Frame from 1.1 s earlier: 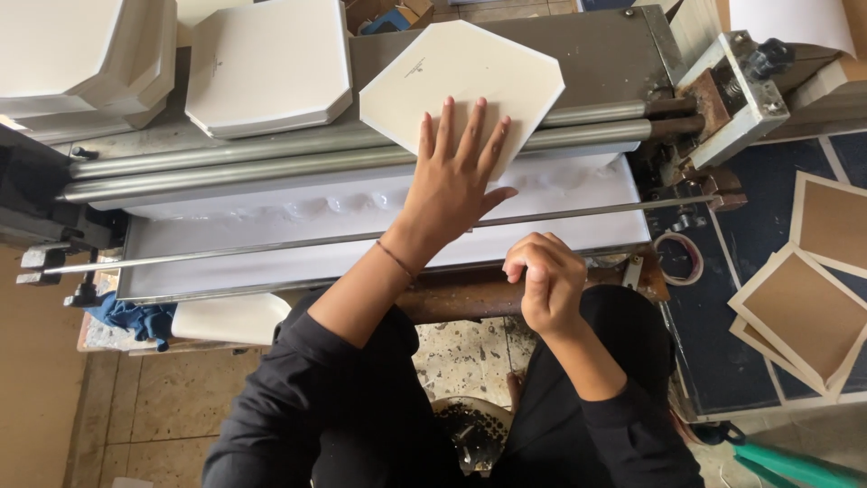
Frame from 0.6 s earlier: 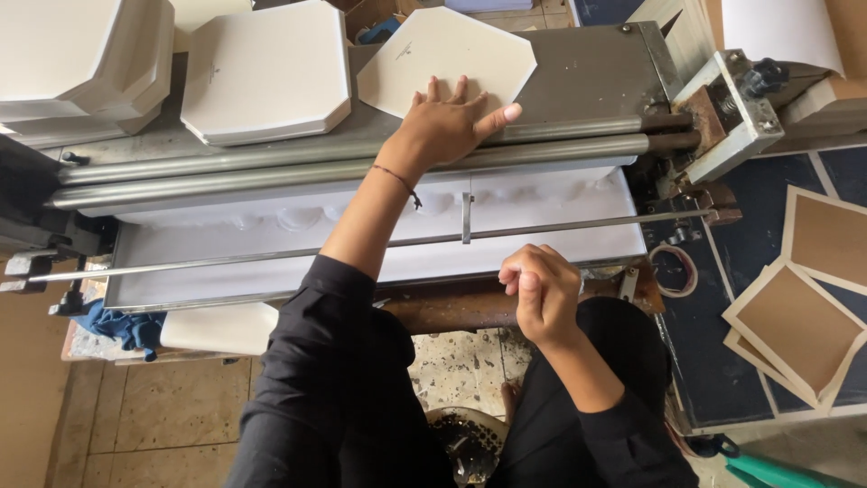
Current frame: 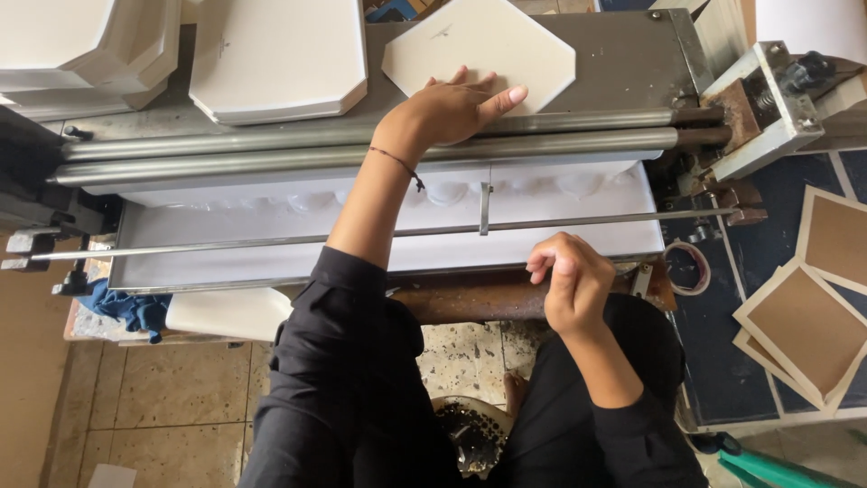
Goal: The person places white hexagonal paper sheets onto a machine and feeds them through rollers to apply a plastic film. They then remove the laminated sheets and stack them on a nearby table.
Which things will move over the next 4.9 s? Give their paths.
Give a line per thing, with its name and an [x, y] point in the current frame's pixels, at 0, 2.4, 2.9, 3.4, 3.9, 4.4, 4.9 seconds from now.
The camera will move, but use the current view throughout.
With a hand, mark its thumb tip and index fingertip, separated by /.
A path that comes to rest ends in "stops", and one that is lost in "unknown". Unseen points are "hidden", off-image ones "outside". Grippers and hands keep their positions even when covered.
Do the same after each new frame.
white clipped-corner paper sheet: [480, 60] [799, 34] stops
white clipped-corner paper sheet: [278, 43] [290, 21] [446, 35] [478, 56] [500, 134] [516, 204] [666, 187]
left hand: [521, 96]/[512, 88] [339, 16]/[341, 17] [483, 76]/[471, 47] [499, 94]/[472, 69] [471, 53]/[449, 20] [378, 42]/[335, 46] [357, 91]/[329, 67]
right hand: [567, 260]/[531, 268] [843, 94]/[816, 151] [609, 219]/[623, 192] [584, 214]/[592, 190] [513, 229]/[537, 197] [593, 234]/[573, 236] [704, 195]/[727, 187]

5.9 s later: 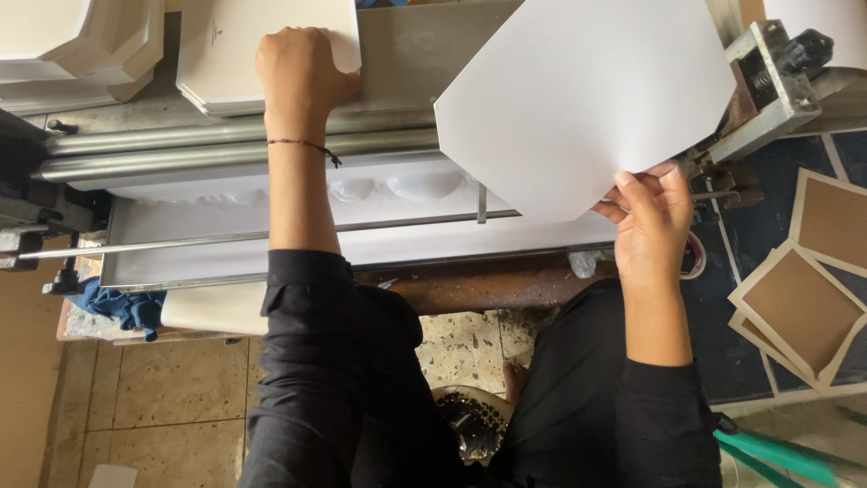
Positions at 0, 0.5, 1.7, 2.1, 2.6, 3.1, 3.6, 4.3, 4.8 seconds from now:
white clipped-corner paper sheet: [585, 92] [578, 102] [582, 100] [574, 104] [570, 103] [581, 99] [587, 99] [595, 96] [647, 89]
white clipped-corner paper sheet: [268, 34] [268, 34] [268, 34] [268, 34] [268, 34] [265, 29] [270, 29] [275, 19] [409, 44]
left hand: [345, 79]/[320, 74] [360, 83]/[323, 62] [367, 78]/[317, 65] [366, 77]/[318, 64] [360, 69]/[316, 58] [332, 41]/[308, 50] [309, 40]/[319, 57] outside/[324, 14] [412, 89]/[441, 50]
right hand: [623, 177]/[638, 176] [612, 181]/[625, 180] [615, 183]/[627, 181] [610, 185]/[621, 183] [608, 185]/[619, 185] [614, 183]/[628, 184] [617, 182]/[632, 182] [623, 183]/[637, 179] [638, 181]/[659, 184]

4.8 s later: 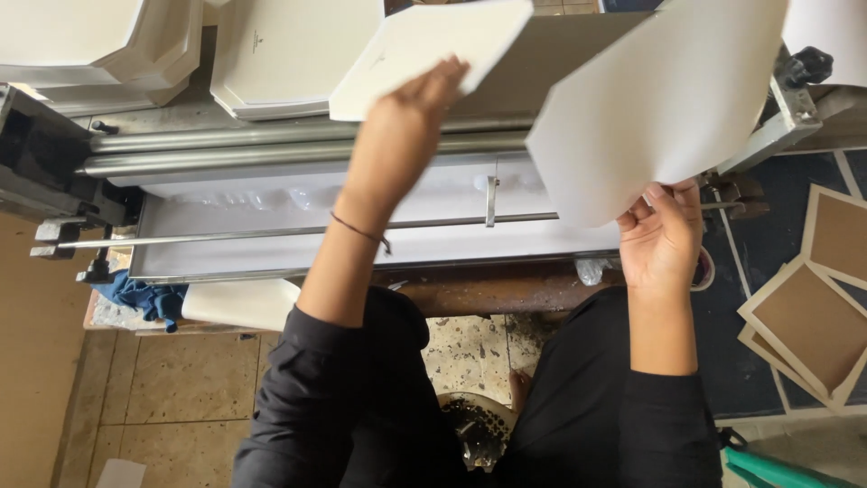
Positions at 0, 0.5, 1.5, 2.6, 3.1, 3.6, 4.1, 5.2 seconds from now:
white clipped-corner paper sheet: [657, 102] [670, 112] hidden [750, 18] stops
white clipped-corner paper sheet: [431, 57] [481, 100] [511, 94] [512, 94] [519, 97] [519, 93] [524, 100] [303, 40]
white clipped-corner paper sheet: hidden hidden hidden hidden [524, 76] [525, 75] [539, 81] [545, 97]
left hand: [432, 99]/[460, 63] [501, 172]/[546, 145] [529, 174]/[564, 143] [533, 176]/[563, 144] [542, 177]/[562, 141] [524, 173]/[560, 140] [520, 171]/[564, 139] [388, 52]/[350, 4]

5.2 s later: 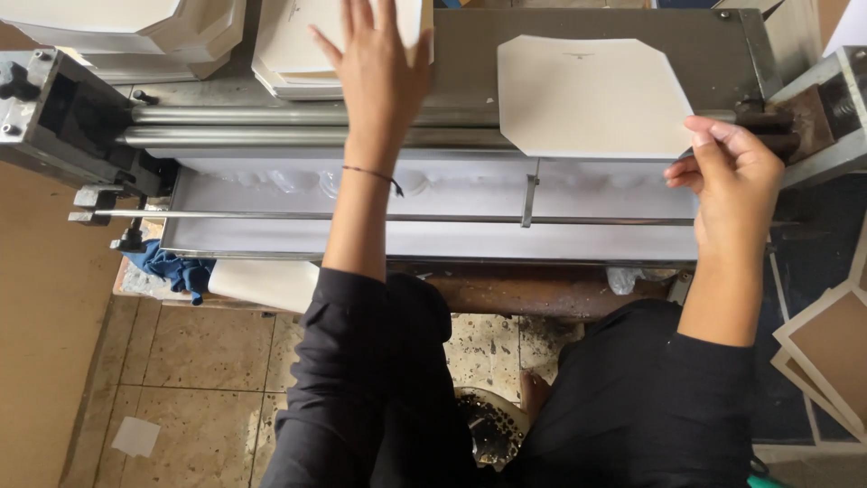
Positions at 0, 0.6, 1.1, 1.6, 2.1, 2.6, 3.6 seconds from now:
white clipped-corner paper sheet: [593, 98] [569, 101] [562, 91] [569, 95] [566, 83] [554, 45] [561, 141]
left hand: [432, 39]/outside [525, 154]/[566, 113] [573, 181]/[577, 118] [601, 203]/[586, 122] [614, 207]/[586, 108] [597, 90]/[529, 101] [437, 34]/[407, 12]
right hand: [698, 132]/[689, 123] [705, 138]/[695, 124] [735, 140]/[727, 124] [751, 139]/[742, 126] [752, 140]/[746, 128] [759, 141]/[749, 128] [556, 230]/[561, 199]

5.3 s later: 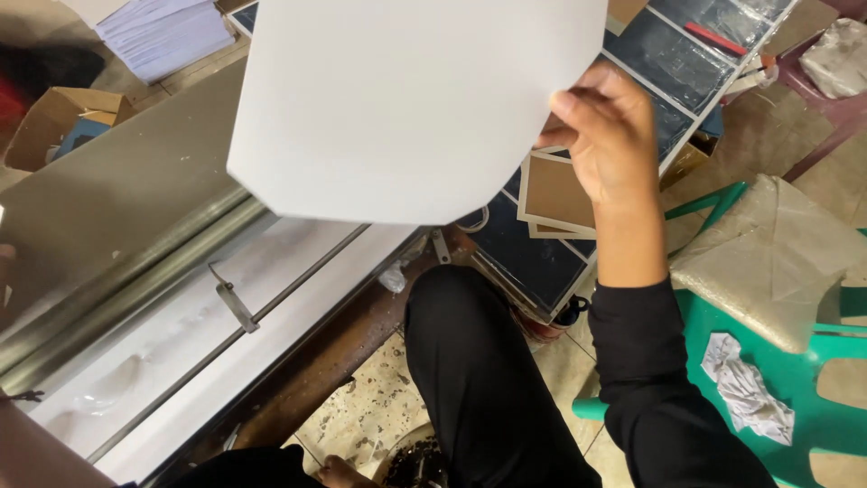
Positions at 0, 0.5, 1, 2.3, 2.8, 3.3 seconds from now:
white clipped-corner paper sheet: hidden hidden outside [51, 206] [103, 235] [191, 292]
white clipped-corner paper sheet: [420, 88] [422, 27] hidden [282, 41] stops
right hand: [557, 103]/[569, 100] [566, 22]/[575, 12] unknown

